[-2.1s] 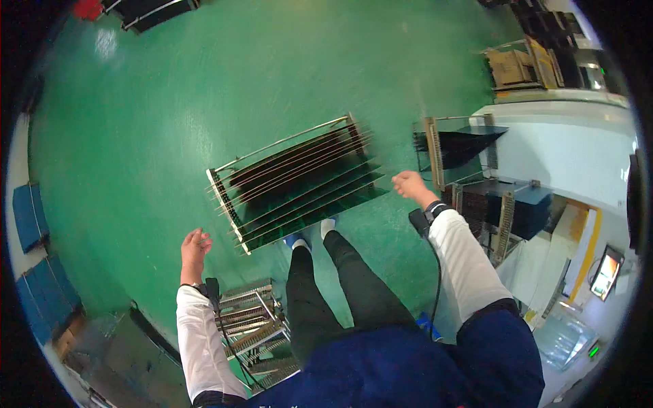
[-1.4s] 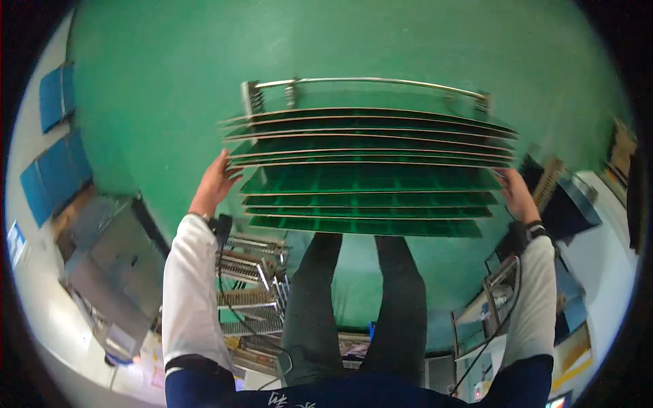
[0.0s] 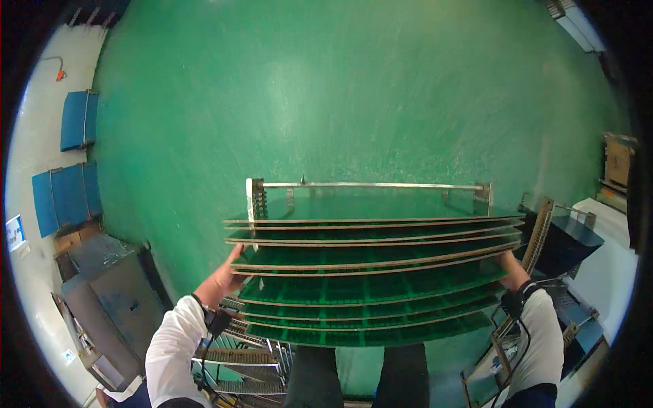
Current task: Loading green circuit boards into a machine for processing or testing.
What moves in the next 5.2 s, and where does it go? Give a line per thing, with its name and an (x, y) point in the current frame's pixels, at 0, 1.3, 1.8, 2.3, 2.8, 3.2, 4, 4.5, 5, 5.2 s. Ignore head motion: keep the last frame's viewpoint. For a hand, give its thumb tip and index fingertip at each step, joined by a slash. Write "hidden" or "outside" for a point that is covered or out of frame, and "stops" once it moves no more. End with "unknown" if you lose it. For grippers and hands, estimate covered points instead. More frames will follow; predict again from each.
metal rack of green circuit boards: (371, 263) (412, 381) outside outside outside outside (513, 390) (517, 394) stops
left hand: (238, 244)/(254, 248) (299, 379)/(335, 345) outside/(516, 395) outside unknown
right hand: (497, 257)/(492, 246) outside outside outside outside outside outside outside outside outside

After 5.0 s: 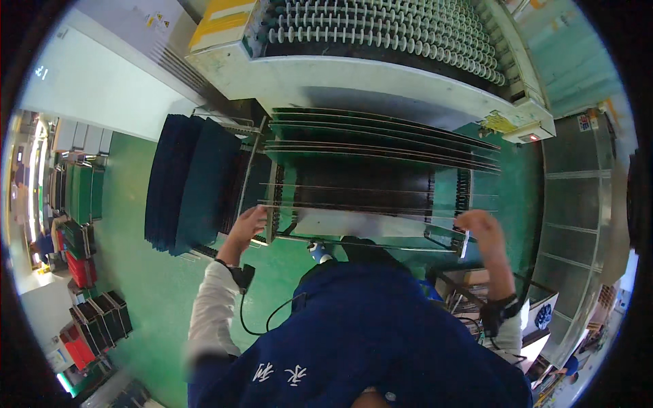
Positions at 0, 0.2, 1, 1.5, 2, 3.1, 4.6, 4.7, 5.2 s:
green circuit board: (369, 212) (369, 211) (348, 214) (349, 215) (348, 223) (456, 99) outside outside outside
left hand: (259, 208)/(266, 210) (266, 222)/(268, 218) (279, 235)/(273, 229) (323, 250)/(316, 247) (322, 250)/(319, 250) (311, 243)/(315, 247) (285, 263)/(290, 263) (283, 265)/(287, 265) (286, 276)/(291, 275)
right hand: (470, 218)/(464, 219) (422, 236)/(427, 221) (397, 222)/(405, 218) (399, 224)/(407, 220) (399, 217)/(408, 215) (569, 193)/(570, 158) (396, 29)/(395, 30) (386, 38)/(390, 23) (385, 17)/(389, 4)

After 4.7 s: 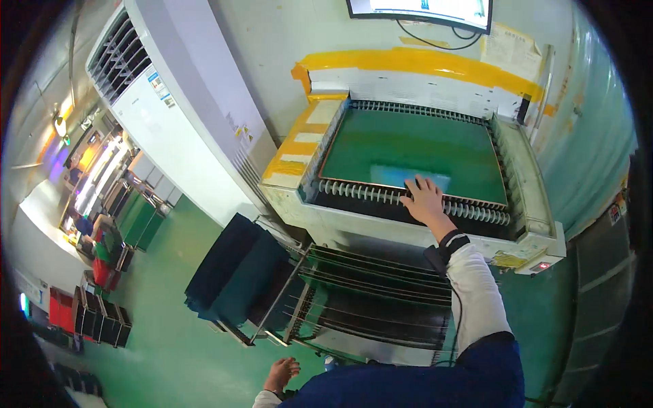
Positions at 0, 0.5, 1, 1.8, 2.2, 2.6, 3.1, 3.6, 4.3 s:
green circuit board: (415, 151) (420, 139) (419, 136) (418, 124) stops
green circuit board: (371, 325) (371, 325) (371, 325) (371, 325) (360, 333) (360, 331) (350, 332) (407, 237) (406, 208)
left hand: (290, 359)/(294, 361) (289, 368)/(294, 369) (290, 371)/(294, 372) (299, 364)/(302, 364) (289, 368)/(292, 369) (286, 373)/(289, 375) (282, 377)/(285, 378) (283, 372)/(286, 373) (284, 366)/(288, 367)
right hand: (405, 196)/(411, 181) (409, 174)/(415, 160) (412, 173)/(417, 159) (372, 343)/(369, 334) (380, 350)/(383, 340) (387, 338)/(394, 329) (403, 341)/(409, 331) (500, 292)/(502, 271) (444, 261)/(445, 254)

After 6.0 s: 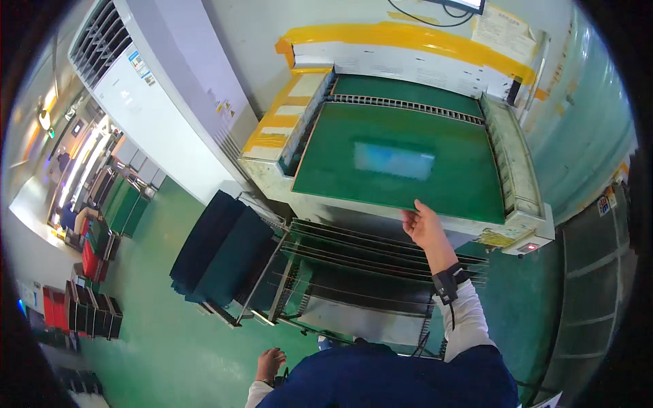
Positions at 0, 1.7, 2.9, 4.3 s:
green circuit board: (400, 158) (425, 122) stops
green circuit board: (367, 294) (368, 293) (368, 299) (350, 288)
left hand: (277, 352)/(279, 351) (269, 359)/(272, 361) (266, 358)/(267, 359) (273, 352)/(273, 355)
right hand: (418, 201)/(409, 207) (376, 309)/(384, 305) (372, 308)/(377, 305) (414, 324)/(421, 312)

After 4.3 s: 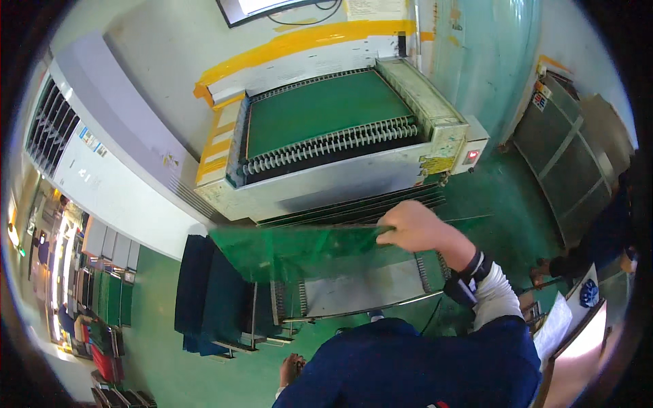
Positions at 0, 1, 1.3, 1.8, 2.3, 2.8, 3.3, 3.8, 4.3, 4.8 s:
green circuit board: (321, 247) (340, 188) (336, 182) (345, 177) (338, 173) (334, 168) (333, 163) (330, 160) (328, 155) (329, 152)
right hand: (383, 240)/(385, 230) (378, 233)/(372, 223) (371, 224)/(366, 219) (371, 221)/(368, 221) (362, 220)/(359, 223) (358, 213)/(356, 218) (358, 206)/(355, 210) (356, 199)/(353, 204) (352, 195)/(350, 200) (352, 189)/(350, 195)

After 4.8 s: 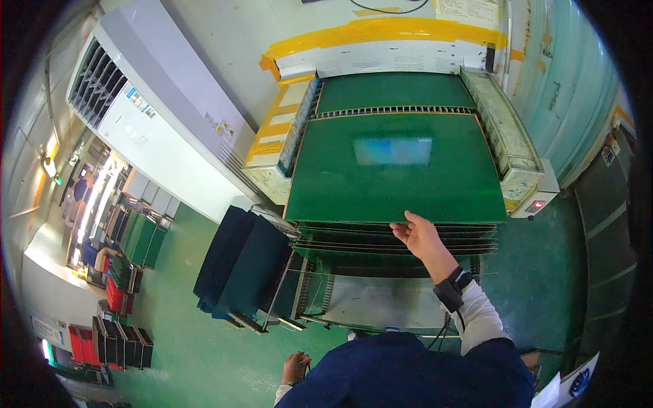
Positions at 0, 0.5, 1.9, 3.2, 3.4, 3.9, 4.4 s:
green circuit board: (395, 166) (394, 162) (367, 153) stops
left hand: (301, 355)/(304, 354) (299, 354)/(303, 354) (309, 358)/(310, 357) (305, 352)/(309, 353) (304, 351)/(309, 352) (301, 355)/(304, 355) (302, 369)/(304, 375)
right hand: (409, 212)/(405, 216) (409, 206)/(405, 210) (386, 242)/(381, 246) (400, 276)/(404, 263) stops

